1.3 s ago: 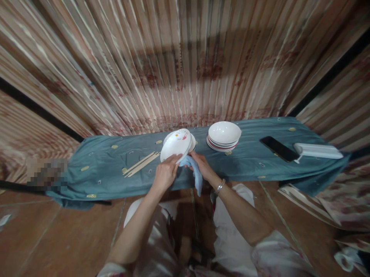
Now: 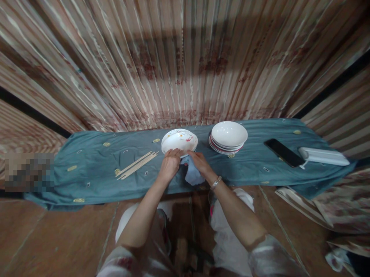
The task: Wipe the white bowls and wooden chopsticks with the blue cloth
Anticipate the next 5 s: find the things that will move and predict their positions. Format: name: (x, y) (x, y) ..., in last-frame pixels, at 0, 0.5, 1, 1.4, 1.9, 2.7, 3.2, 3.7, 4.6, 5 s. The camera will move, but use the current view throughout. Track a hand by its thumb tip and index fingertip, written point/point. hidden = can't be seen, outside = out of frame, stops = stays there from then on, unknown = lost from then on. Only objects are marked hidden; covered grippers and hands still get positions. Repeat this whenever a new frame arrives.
blue cloth: (193, 172) (191, 171) (192, 170) (193, 170) (194, 171) (183, 180) (182, 180) (172, 176) (172, 174) (176, 170)
pair of wooden chopsticks: (138, 165) (138, 165) (138, 165) (138, 165) (138, 165) (139, 165) (140, 165) (140, 165) (137, 158) (169, 171)
left hand: (178, 159)/(183, 151) (179, 159)/(184, 151) (177, 161)/(184, 153) (179, 160)/(185, 154) (176, 161)/(180, 151) (137, 171)/(139, 165) (138, 169)/(140, 167) (136, 172)/(140, 168) (140, 165)/(140, 164) (170, 175)/(172, 175)
right hand: (186, 151)/(184, 159) (186, 149)/(187, 158) (188, 149)/(191, 158) (188, 150)/(191, 159) (187, 152)/(189, 160) (171, 164)/(172, 169) (171, 165)/(170, 167) (173, 174)/(168, 162) (172, 166)/(171, 163) (178, 165)/(172, 161)

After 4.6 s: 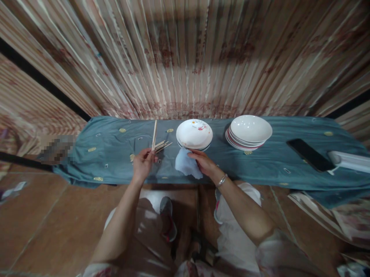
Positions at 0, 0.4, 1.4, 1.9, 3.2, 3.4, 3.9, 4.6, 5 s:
blue cloth: (187, 163) (191, 160) (199, 154) (203, 156) (211, 152) (200, 159) (208, 154) (208, 155) (205, 155)
pair of wooden chopsticks: (153, 144) (185, 159) (200, 155) (205, 155) (208, 151) (205, 152) (209, 154) stops
left hand: (155, 151)/(155, 150) (186, 163)/(187, 165) (198, 165)/(196, 167) (201, 165)/(200, 167) (200, 163)/(201, 166) (199, 161)/(198, 167) (203, 164)/(203, 170) (205, 167)/(204, 174) (203, 167)/(201, 172)
right hand: (188, 155)/(186, 153) (194, 154)/(187, 151) (203, 152)/(205, 154) (206, 155)/(207, 155) (215, 148)/(217, 151) (203, 158)/(205, 159) (212, 151)/(214, 154) stops

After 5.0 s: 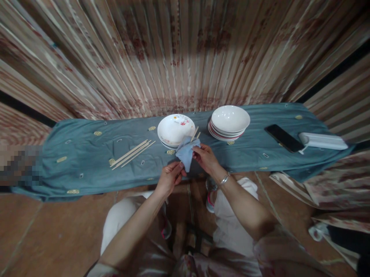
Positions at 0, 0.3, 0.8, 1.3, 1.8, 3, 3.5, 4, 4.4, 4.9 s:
blue cloth: (187, 152) (185, 155) (192, 146) (188, 152) (191, 147) (183, 155) (192, 146) (184, 154) (194, 145) (187, 151)
pair of wooden chopsticks: (187, 152) (186, 153) (190, 160) (187, 160) (186, 157) (183, 158) (187, 158) (184, 157) (188, 159) (185, 160)
left hand: (185, 164)/(184, 170) (185, 165)/(183, 173) (189, 167)/(191, 174) (186, 167)/(187, 176) (185, 167)/(187, 170) (182, 164)/(181, 177) (185, 167)/(186, 170) (182, 165)/(181, 174) (185, 168)/(188, 174) (185, 167)/(184, 171)
right hand: (191, 147)/(194, 150) (188, 151)/(193, 152) (196, 143)/(200, 145) (190, 146)/(196, 149) (194, 143)/(199, 146) (184, 150)/(189, 153) (195, 142)/(199, 145) (186, 150)/(191, 153) (197, 140)/(202, 143) (190, 146)/(195, 149)

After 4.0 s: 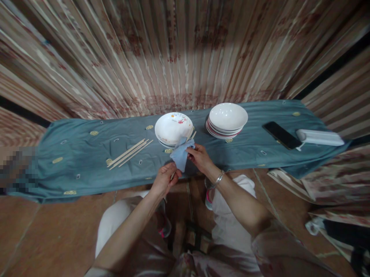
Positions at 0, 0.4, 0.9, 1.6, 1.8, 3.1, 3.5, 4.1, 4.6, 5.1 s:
blue cloth: (182, 153) (192, 144) (185, 150) (194, 139) (192, 141) (183, 153) (185, 150) (185, 150) (182, 157) (187, 169)
pair of wooden chopsticks: (182, 155) (185, 158) (183, 159) (187, 159) (185, 158) (183, 155) (184, 155) (184, 156) (183, 153) (187, 163)
left hand: (180, 164)/(178, 173) (183, 167)/(185, 173) (182, 166)/(182, 170) (184, 170)/(186, 171) (183, 169)/(185, 171) (182, 166)/(181, 175) (182, 168)/(185, 172) (182, 167)/(184, 173) (179, 166)/(181, 173) (169, 163)/(174, 151)
right hand: (183, 149)/(189, 152) (195, 138)/(199, 141) (188, 145)/(193, 148) (197, 136)/(201, 140) (197, 136)/(200, 140) (186, 145)/(189, 149) (188, 143)/(192, 147) (188, 143)/(193, 148) (181, 151)/(185, 153) (184, 163)/(183, 164)

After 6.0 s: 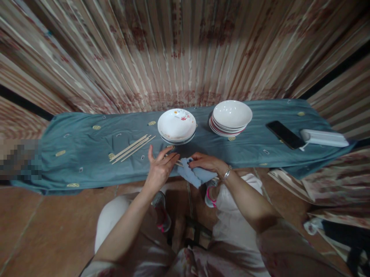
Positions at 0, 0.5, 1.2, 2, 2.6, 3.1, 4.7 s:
blue cloth: (195, 173) (192, 164) (189, 151) (187, 153) (182, 158) hidden hidden
pair of wooden chopsticks: (190, 168) (184, 163) (167, 145) (187, 157) (183, 153) (183, 152) (192, 159)
left hand: (174, 161)/(182, 156) (165, 160)/(170, 156) (171, 160)/(174, 161) (188, 170)/(189, 177) (185, 168)/(183, 175) (184, 166)/(184, 173) (191, 172)/(194, 179)

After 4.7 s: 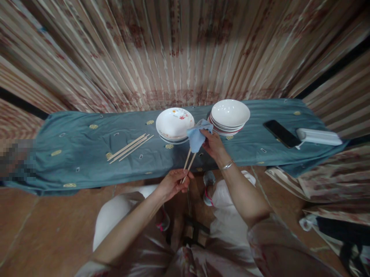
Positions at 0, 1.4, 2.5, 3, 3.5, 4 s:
blue cloth: hidden (182, 155) (187, 151) (196, 144) (210, 138) (186, 155)
pair of wooden chopsticks: (190, 158) (185, 151) (188, 160) (194, 161) (197, 162) (183, 146)
left hand: (190, 171)/(193, 178) (184, 165)/(190, 171) (187, 165)/(192, 173) (195, 171)/(197, 178) (195, 178)/(196, 186) (189, 164)/(192, 165)

